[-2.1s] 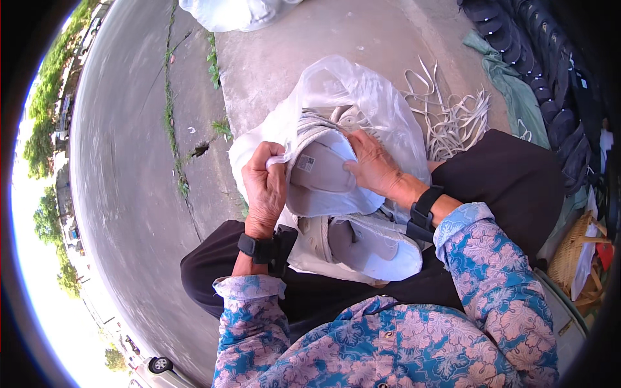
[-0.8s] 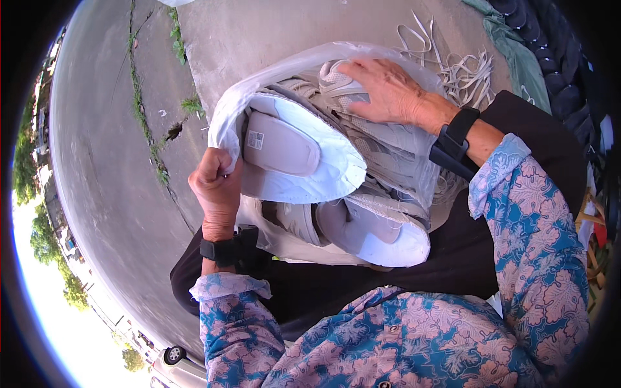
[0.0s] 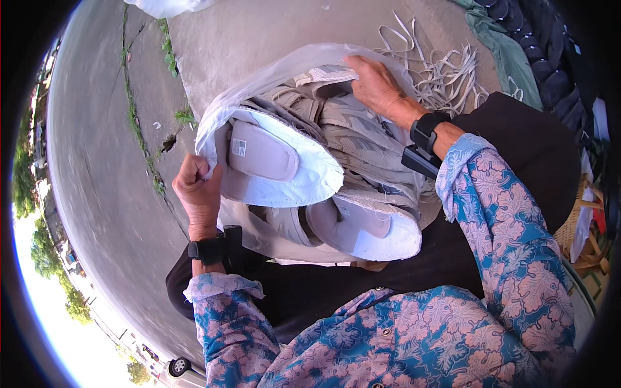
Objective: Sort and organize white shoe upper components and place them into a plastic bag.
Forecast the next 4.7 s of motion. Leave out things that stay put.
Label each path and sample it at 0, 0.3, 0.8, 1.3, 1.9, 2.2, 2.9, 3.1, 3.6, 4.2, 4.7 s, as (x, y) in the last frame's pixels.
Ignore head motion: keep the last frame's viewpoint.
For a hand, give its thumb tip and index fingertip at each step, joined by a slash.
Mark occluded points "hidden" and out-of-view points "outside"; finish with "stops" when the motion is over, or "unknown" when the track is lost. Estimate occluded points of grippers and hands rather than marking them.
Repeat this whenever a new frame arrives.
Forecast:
translucent white plastic bag: (291, 73) (291, 74) (290, 75) (291, 73) (290, 76) (283, 74) (267, 53) (255, 52) (258, 48) (249, 51) (241, 55)
stack of white shoe uppers: (367, 218) (367, 218) (367, 218) (367, 218) (367, 218) (367, 218) (367, 218) (367, 218) (367, 218) (365, 149) (368, 139)
stack of white shoe uppers: (354, 131) (354, 131) (354, 131) (354, 131) (352, 132) (350, 123) (339, 91) (340, 74) (343, 62) (357, 61) (357, 61)
right hand: (358, 78)/(345, 60) (352, 78)/(343, 74) (371, 164)/(373, 116) (377, 166)/(373, 114) (384, 147)/(374, 111) (379, 135)/(372, 98) (372, 78)/(348, 55) (367, 69)/(346, 51) (361, 60)/(345, 27) (401, 176)/(371, 140) (400, 156)/(366, 132)

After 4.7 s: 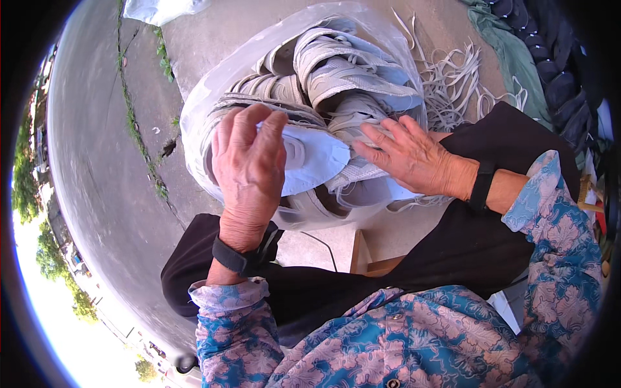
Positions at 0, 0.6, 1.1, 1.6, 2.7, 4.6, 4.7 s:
translucent white plastic bag: (233, 78) (233, 78) (233, 78) (233, 78) (240, 80) (233, 110) (233, 110)
stack of white shoe uppers: (291, 150) (268, 163) (354, 199) (374, 162) (369, 158) (390, 229) (390, 230)
stack of white shoe uppers: (364, 145) (384, 146) (361, 95) (354, 82) (343, 89) (344, 119) (343, 115)
left hand: (270, 142)/(279, 111) (207, 149)/(216, 123) (314, 155)/(335, 136) (358, 124)/(360, 122) (240, 122)/(245, 112) (380, 121)/(377, 122) (382, 120)/(379, 120)
right hand: (397, 162)/(361, 140) (406, 124)/(392, 113) (393, 92)/(392, 63) (392, 99)/(395, 69) (386, 134)/(377, 119) (412, 204)/(399, 204) (411, 204)/(398, 204)

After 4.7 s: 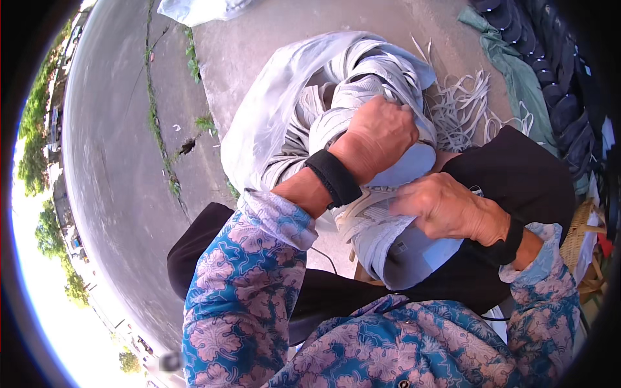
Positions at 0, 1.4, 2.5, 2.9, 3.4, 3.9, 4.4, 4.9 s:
translucent white plastic bag: (267, 112) (287, 89) (283, 110) (283, 89) (293, 99) stops
stack of white shoe uppers: (398, 238) (382, 182) (379, 176) (370, 171) (368, 166) (370, 174) (377, 172) (366, 175)
stack of white shoe uppers: (364, 131) (384, 104) (384, 104) (384, 104) (384, 104) (384, 104) (384, 104) (353, 105)
left hand: (398, 137)/(396, 137) (260, 115)/(271, 111) (343, 107)/(335, 98) (298, 116)/(292, 104) (326, 113)/(327, 114) (396, 150)/(393, 127) (412, 156)/(398, 113) (415, 130)/(417, 79)
right hand: (420, 214)/(407, 213) (423, 182)/(410, 160) (414, 179)/(413, 157) (400, 176)/(401, 153) (382, 156)/(389, 145) (377, 152)/(380, 148) (430, 78)/(425, 58) (393, 85)/(384, 75)

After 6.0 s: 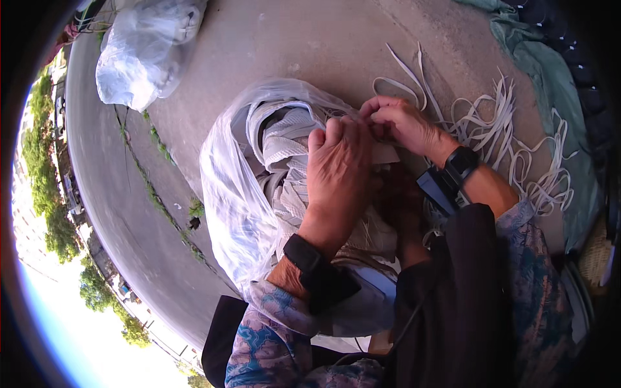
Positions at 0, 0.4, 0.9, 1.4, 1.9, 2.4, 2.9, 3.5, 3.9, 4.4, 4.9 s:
translucent white plastic bag: (238, 189) (235, 187) (238, 198) (226, 188) (246, 210) (259, 204) (233, 151) (333, 159) (355, 158) (332, 163) (299, 161)
stack of white shoe uppers: (354, 281) (354, 281) (354, 281) (354, 281) (354, 281) (354, 281) (354, 281) (354, 281) (354, 281) (330, 272) (332, 279)
stack of white shoe uppers: (325, 209) (330, 214) (341, 237) (305, 327) stops
left hand: (373, 177)/(369, 127) (369, 176)/(362, 132) (345, 180)/(340, 128) (312, 223)/(295, 184) (301, 300)/(272, 293) (258, 289)/(256, 282) (202, 306)/(208, 305) (244, 281)/(252, 277) (256, 350)/(233, 320) (352, 345)/(312, 298) (250, 329)/(231, 315)
right hand: (370, 122)/(357, 123) (359, 109)/(354, 114) (379, 74)/(370, 85) (359, 145)/(358, 143) (359, 154)/(365, 165) (350, 141)/(361, 158) unknown

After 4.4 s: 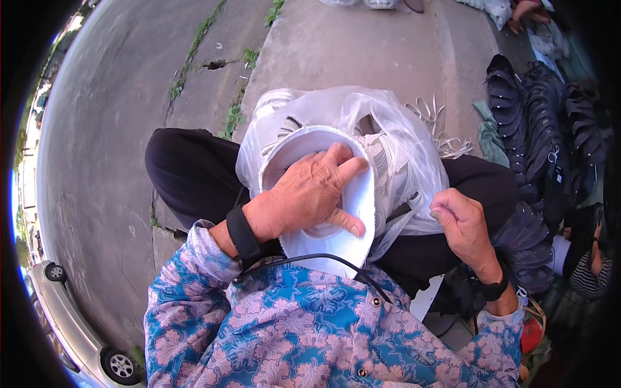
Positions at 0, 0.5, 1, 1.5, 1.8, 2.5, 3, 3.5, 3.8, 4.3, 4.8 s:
translucent white plastic bag: (374, 136) (350, 117) (350, 117) (350, 117) (350, 117) (350, 117) (350, 117) (350, 117) (350, 117) (353, 114) (334, 147)
stack of white shoe uppers: (318, 194) (314, 201) (334, 198) (347, 198) (330, 197) (323, 199) (320, 206) (306, 186) (314, 189) (313, 183) (339, 162)
left hand: (358, 240)/(360, 168) (274, 142)/(259, 117) (167, 64)/(182, 59) unknown
right hand: (436, 208)/(439, 206) (374, 213)/(358, 180) (376, 187)/(368, 177) (386, 185)/(375, 178) (380, 184)/(370, 177) (377, 189)/(369, 181) (374, 199)/(366, 188) (378, 210)/(367, 177) (354, 220)/(340, 211) (356, 203)/(348, 199) (383, 171)/(371, 165)

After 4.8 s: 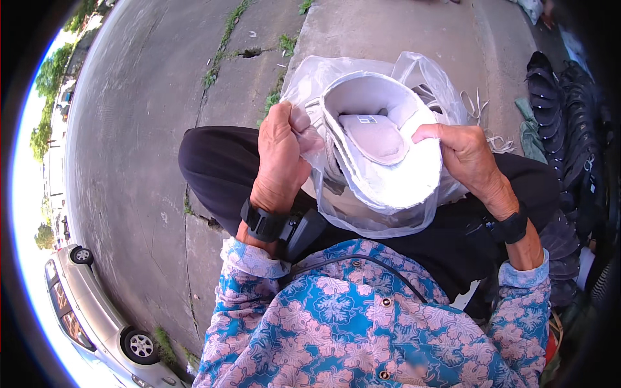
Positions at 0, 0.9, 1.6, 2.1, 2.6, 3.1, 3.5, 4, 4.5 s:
translucent white plastic bag: (374, 126) (400, 123) (420, 140) (418, 135) (419, 122) (425, 128) stops
stack of white shoe uppers: (378, 141) (377, 99) (380, 94) (372, 87) (372, 88) (360, 83) (360, 79) (343, 121) (346, 119)
left hand: (289, 101)/(295, 117) (419, 153)/(439, 116) (409, 135)/(432, 105) (394, 128)/(411, 93) (367, 130)/(363, 85) (347, 118)/(344, 86) (341, 116)/(337, 84) (326, 189)/(350, 179) (400, 144)/(390, 104)
right hand: (425, 144)/(412, 135) (434, 103)/(435, 94) (421, 236)/(425, 202) (412, 236)/(420, 215) (435, 178)/(435, 177) (459, 158)/(455, 160) (428, 160)/(433, 159) (468, 132)/(466, 138) (480, 124)/(478, 120)

